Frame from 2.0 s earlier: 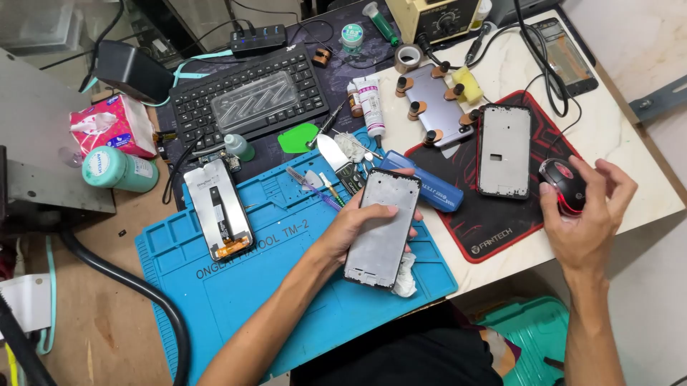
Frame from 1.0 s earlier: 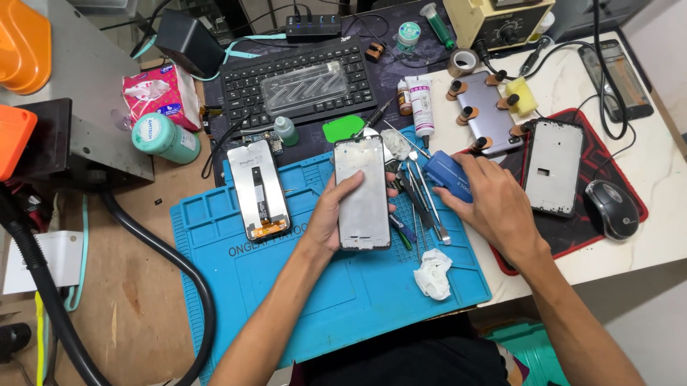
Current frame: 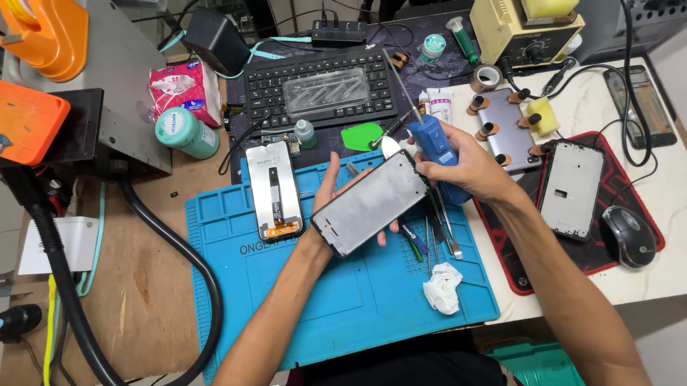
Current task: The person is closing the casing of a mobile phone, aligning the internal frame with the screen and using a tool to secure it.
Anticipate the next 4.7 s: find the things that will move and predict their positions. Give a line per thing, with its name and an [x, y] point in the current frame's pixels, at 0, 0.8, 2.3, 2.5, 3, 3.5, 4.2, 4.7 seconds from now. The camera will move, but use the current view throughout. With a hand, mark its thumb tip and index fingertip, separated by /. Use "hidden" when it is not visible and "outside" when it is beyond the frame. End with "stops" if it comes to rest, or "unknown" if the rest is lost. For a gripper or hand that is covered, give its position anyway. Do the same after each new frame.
black phone frame with plain silver plate: [370, 203] [336, 168] [290, 157] [285, 156] [304, 169] stops
blue rotary tool with metal rod: [440, 158] [424, 174] [433, 182] stops
left hand: [334, 153]/[395, 168] [372, 175]/[363, 161] [331, 155]/[330, 124] [327, 154]/[324, 122] [338, 156]/[339, 125] stops
right hand: [418, 171]/[410, 140] [396, 179]/[396, 156] [417, 201]/[425, 166] stops

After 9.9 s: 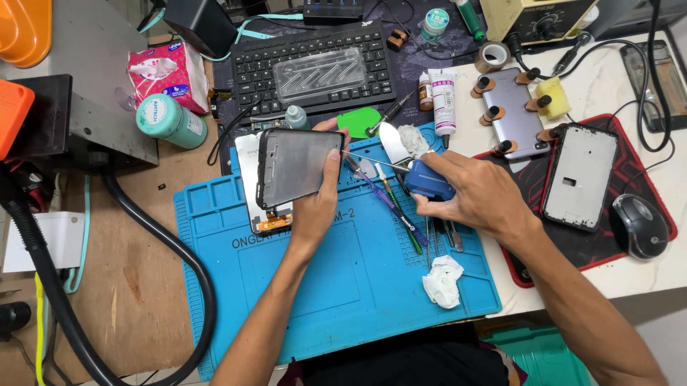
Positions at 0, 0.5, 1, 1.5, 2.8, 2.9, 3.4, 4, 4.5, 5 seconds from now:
black phone frame with plain silver plate: [299, 166] [314, 168] [361, 182] [388, 191] [413, 192] stops
blue rotary tool with metal rod: [432, 181] [480, 174] [493, 192] [494, 206] stops
left hand: [333, 148]/[334, 120] [351, 161]/[351, 133] [399, 185]/[404, 157] [431, 197]/[433, 169] [454, 194]/[454, 167] stops
right hand: [411, 202]/[422, 163] [464, 188]/[486, 152] [476, 198]/[506, 165] [652, 212]/[686, 199] [616, 226]/[633, 203] [616, 225]/[635, 202] [616, 226]/[637, 199] [618, 222]/[636, 201] [621, 225]/[635, 202] [622, 227]/[633, 204]

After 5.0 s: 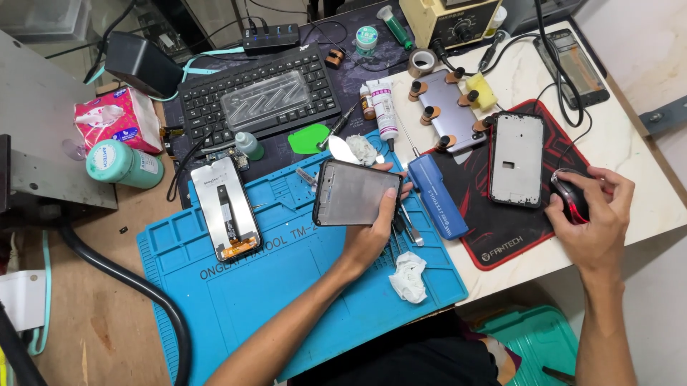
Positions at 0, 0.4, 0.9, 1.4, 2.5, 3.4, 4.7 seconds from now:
black phone frame with plain silver plate: [357, 193] [355, 192] [337, 180] [262, 186] [222, 186] [239, 189] [259, 193]
blue rotary tool with metal rod: [437, 196] [437, 196] [437, 196] [427, 183] [373, 158] [378, 164] [379, 168]
left hand: [395, 190]/[391, 166] [393, 189]/[390, 167] [376, 179]/[372, 157] [303, 176]/[299, 149] [258, 166]/[253, 140] [270, 168]/[261, 142] [280, 167]/[273, 144]
right hand: [559, 197]/[563, 175] [555, 194]/[580, 164] [520, 186]/[526, 170] [407, 195]/[434, 152] [353, 181]/[352, 136] [363, 187]/[360, 148] [362, 192]/[363, 153]

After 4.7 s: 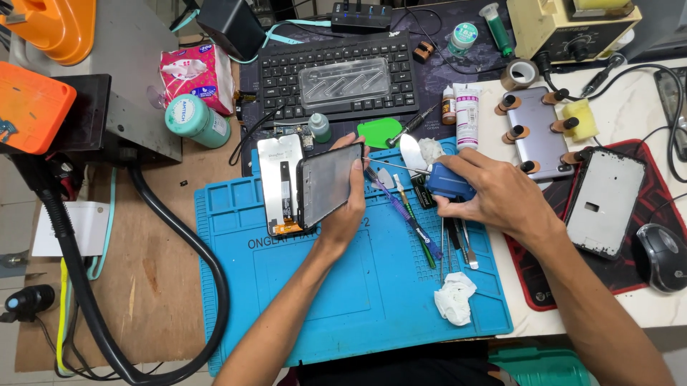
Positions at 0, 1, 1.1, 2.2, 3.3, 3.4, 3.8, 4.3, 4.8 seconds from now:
black phone frame with plain silver plate: [330, 183] [312, 181] [309, 178] [309, 168] [281, 168] [279, 163] [281, 158] [284, 173] [286, 164]
blue rotary tool with metal rod: [452, 182] [448, 186] [449, 185] [444, 189] [443, 190] [446, 186] [444, 189] [443, 193] [436, 200]
left hand: [357, 162]/[355, 136] [346, 162]/[342, 135] [346, 161]/[342, 135] [341, 159]/[352, 160] [329, 153]/[359, 185] [328, 146]/[364, 179] [322, 150]/[315, 119] [328, 150]/[318, 120] [309, 147]/[322, 116]
right hand: [431, 204]/[439, 163] [429, 207]/[435, 166] [428, 205]/[434, 166] [426, 210]/[430, 168] [427, 210]/[431, 171] [428, 205]/[435, 163] [427, 211]/[431, 169] [426, 215]/[429, 173] [419, 221]/[420, 181]

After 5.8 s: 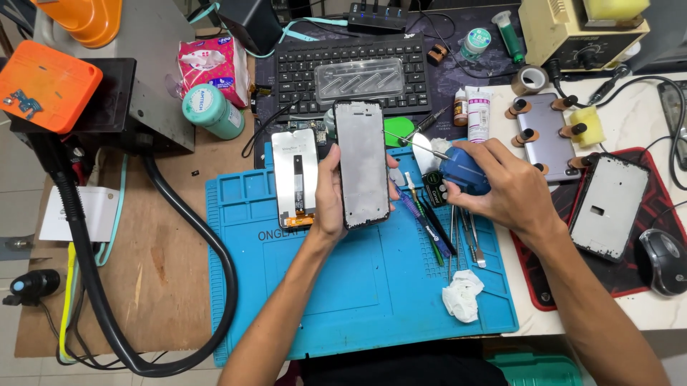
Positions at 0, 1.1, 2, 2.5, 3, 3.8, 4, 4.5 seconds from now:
black phone frame with plain silver plate: [362, 164] [375, 167] [367, 158] [368, 157] [371, 158] [359, 151] [375, 161] [377, 164]
blue rotary tool with metal rod: [467, 172] [473, 167] [480, 160] [471, 165] [468, 168] [464, 168] [467, 172] [462, 175]
left hand: [332, 141]/[398, 157] [350, 147]/[409, 165] [340, 138]/[397, 144] [339, 140]/[389, 144] [353, 162]/[375, 139] [331, 140]/[373, 132] [378, 158]/[381, 140] [382, 161]/[379, 138]
right hand: [442, 186]/[455, 144] [446, 180]/[465, 141] [451, 169]/[478, 130] [446, 181]/[467, 139] [444, 186]/[462, 143] [440, 178]/[464, 145] [441, 179]/[470, 152] [442, 182]/[466, 153]

